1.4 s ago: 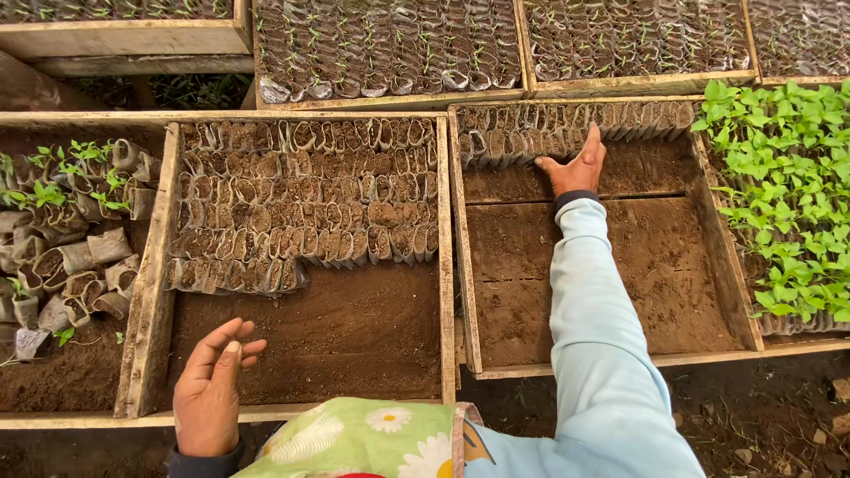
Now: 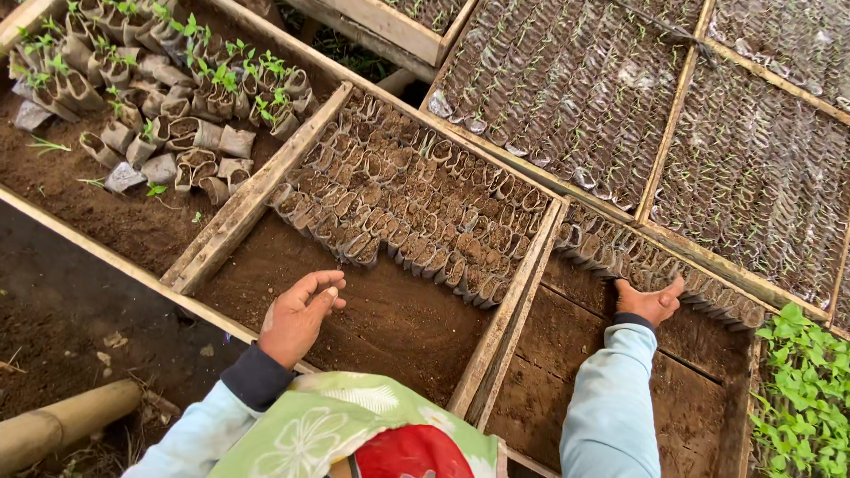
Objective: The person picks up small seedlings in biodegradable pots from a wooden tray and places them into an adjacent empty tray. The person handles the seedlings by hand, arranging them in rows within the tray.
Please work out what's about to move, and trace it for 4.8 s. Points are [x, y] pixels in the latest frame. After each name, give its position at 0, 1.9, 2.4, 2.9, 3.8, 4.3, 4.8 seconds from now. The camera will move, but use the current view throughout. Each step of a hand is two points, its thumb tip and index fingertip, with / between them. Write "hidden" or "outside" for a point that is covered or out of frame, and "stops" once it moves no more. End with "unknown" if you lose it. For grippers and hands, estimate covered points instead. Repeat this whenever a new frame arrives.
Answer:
bunch of soil-filled pots: [648, 275] [405, 275] stops
right hand: [621, 284]/[676, 279] [421, 289]/[432, 271] [372, 296]/[361, 285] [388, 296]/[383, 282] [576, 347]/[574, 337] [587, 276]/[636, 275] [579, 260]/[637, 252]

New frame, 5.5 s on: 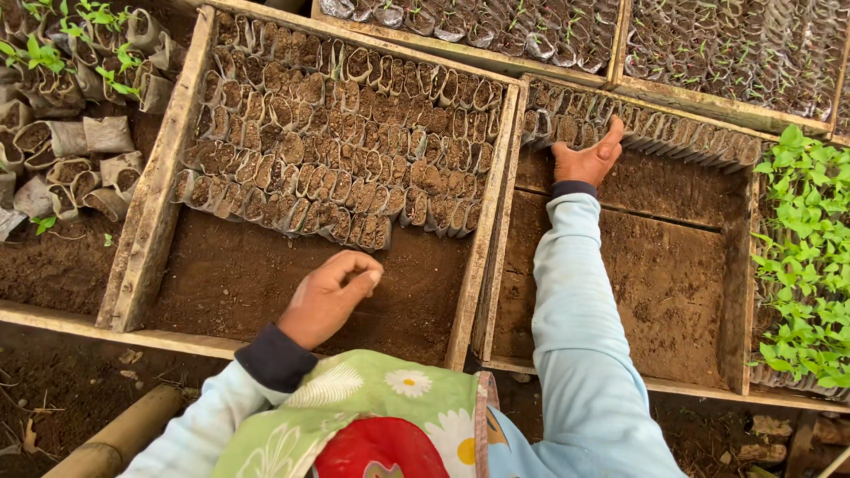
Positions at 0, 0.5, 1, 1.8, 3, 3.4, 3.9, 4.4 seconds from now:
bunch of soil-filled pots: [580, 133] [538, 200] [427, 241] [430, 231] [411, 228] stops
small bunch of soil-filled pots: [537, 126] [537, 126] [537, 126] [537, 126] [539, 125] [542, 123] [549, 144] [465, 262]
left hand: [370, 269]/[375, 274] [387, 268]/[393, 251] [380, 273]/[390, 248] [384, 276]/[388, 244] [437, 281]/[460, 256] [438, 278]/[454, 254] [427, 272]/[447, 248] [422, 270]/[442, 248]
right hand: [564, 148]/[615, 118] [508, 208]/[571, 165] [411, 260]/[450, 221] [440, 254]/[464, 225] [535, 129]/[558, 128] [536, 128]/[560, 125] [557, 150]/[576, 146] [482, 267]/[494, 257]

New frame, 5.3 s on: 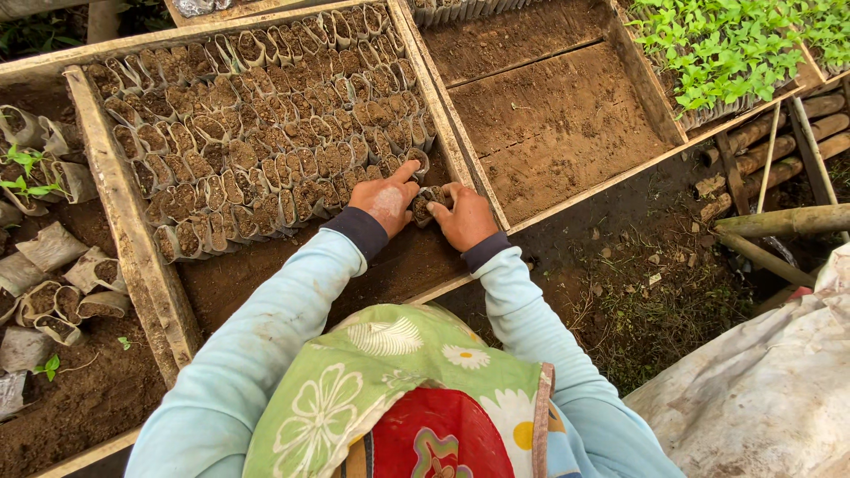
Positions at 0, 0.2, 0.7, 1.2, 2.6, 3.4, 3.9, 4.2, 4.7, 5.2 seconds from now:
small bunch of soil-filled pots: [436, 200] [434, 199] [440, 187] [434, 156] stops
single soil-filled pot: [421, 211] [421, 210] [422, 212] [422, 210] [355, 262] [362, 251] [413, 221] [433, 194] [439, 185] [442, 172]
left hand: [409, 213]/[412, 191] [409, 215]/[414, 192] [411, 216]/[421, 190] [411, 219]/[420, 192] [357, 272]/[345, 260] [356, 264]/[351, 250] [390, 226]/[394, 216] [393, 193]/[396, 186] [422, 201]/[425, 189] [426, 199]/[423, 179]
right hand: [434, 204]/[444, 192] [435, 192]/[444, 188] [454, 180]/[463, 179] [440, 152]/[449, 152] [435, 175]/[449, 159] [423, 167]/[420, 157] [405, 228]/[413, 208] [430, 204]/[442, 187] [438, 194]/[447, 179] [441, 182]/[454, 168]

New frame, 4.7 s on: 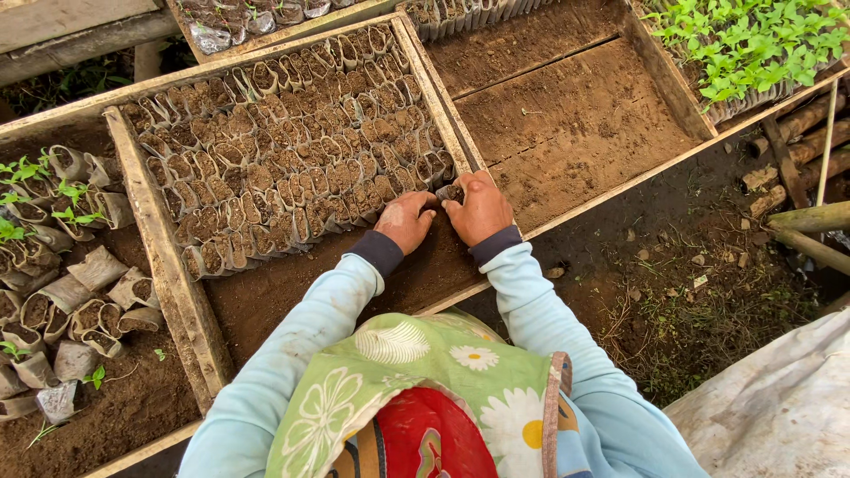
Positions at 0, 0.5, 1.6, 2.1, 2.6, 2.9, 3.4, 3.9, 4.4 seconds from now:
left hand: [433, 211]/[436, 199] [436, 209]/[433, 189] [457, 201]/[449, 214] [448, 209]/[436, 223] [456, 208]/[447, 224] [452, 212]/[442, 227] [455, 209]/[447, 224] stops
right hand: [448, 203]/[457, 188] [449, 192]/[461, 177] [568, 16]/[572, 16] outside outside outside outside outside outside

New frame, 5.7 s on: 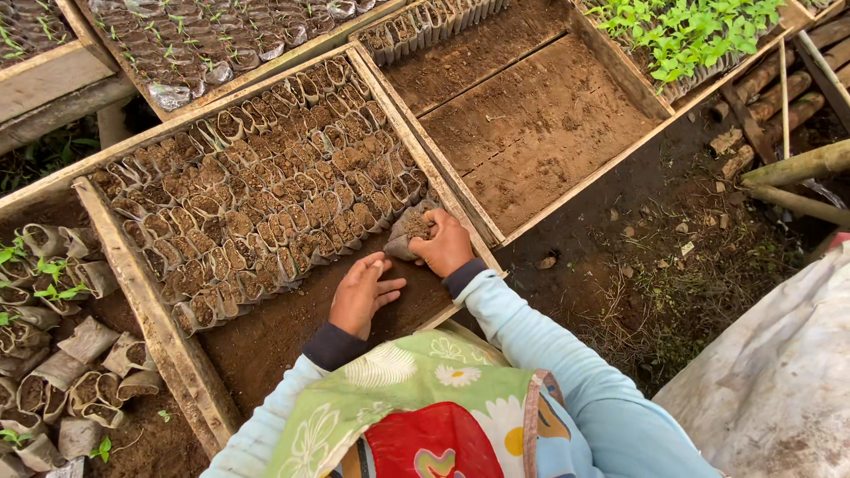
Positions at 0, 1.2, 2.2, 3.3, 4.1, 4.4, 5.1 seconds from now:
left hand: [379, 265]/[383, 257] [391, 236]/[383, 235] [383, 256]/[379, 248] [377, 252]/[374, 241] [364, 265]/[372, 259] [361, 266]/[372, 263] [361, 270]/[368, 266]
right hand: [415, 239]/[427, 218] [421, 224]/[409, 202] [556, 77]/[585, 69] [447, 145]/[441, 144] [490, 37]/[511, 12] [479, 28]/outside [490, 12]/outside

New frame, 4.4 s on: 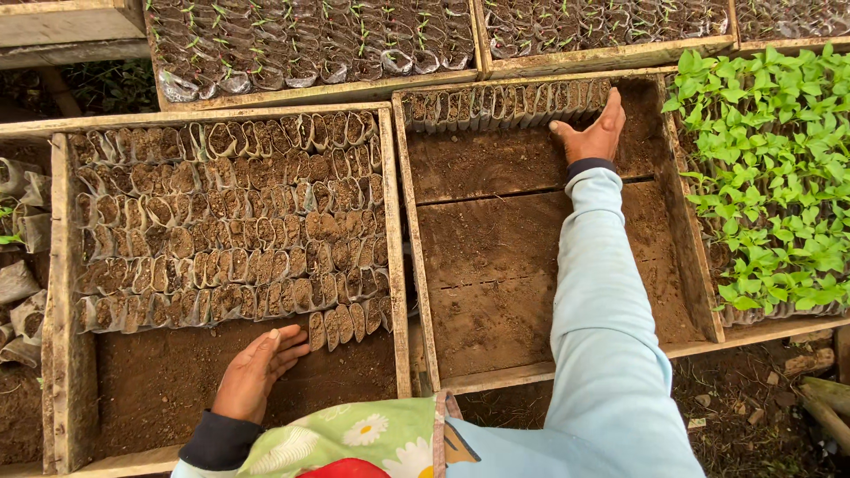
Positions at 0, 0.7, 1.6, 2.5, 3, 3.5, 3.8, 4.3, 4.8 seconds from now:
bunch of soil-filled pots: [582, 101] [586, 94] [584, 96] [458, 260] [264, 366] [284, 337] [292, 323] stops
left hand: [275, 335]/[298, 329] [280, 333]/[297, 326] [283, 331]/[299, 324] [280, 328]/[301, 320] [191, 382]/[221, 360] [215, 355]/[237, 324] [208, 352]/[230, 322] [237, 341]/[245, 309] [240, 344]/[241, 314]
right hand: [555, 123]/[614, 89] [571, 113]/[614, 67] [566, 111]/[613, 70] [424, 291]/[480, 216] [233, 405]/[269, 330] [262, 367]/[294, 318] [307, 377]/[297, 362] [288, 366]/[277, 349] [366, 267]/[363, 258]

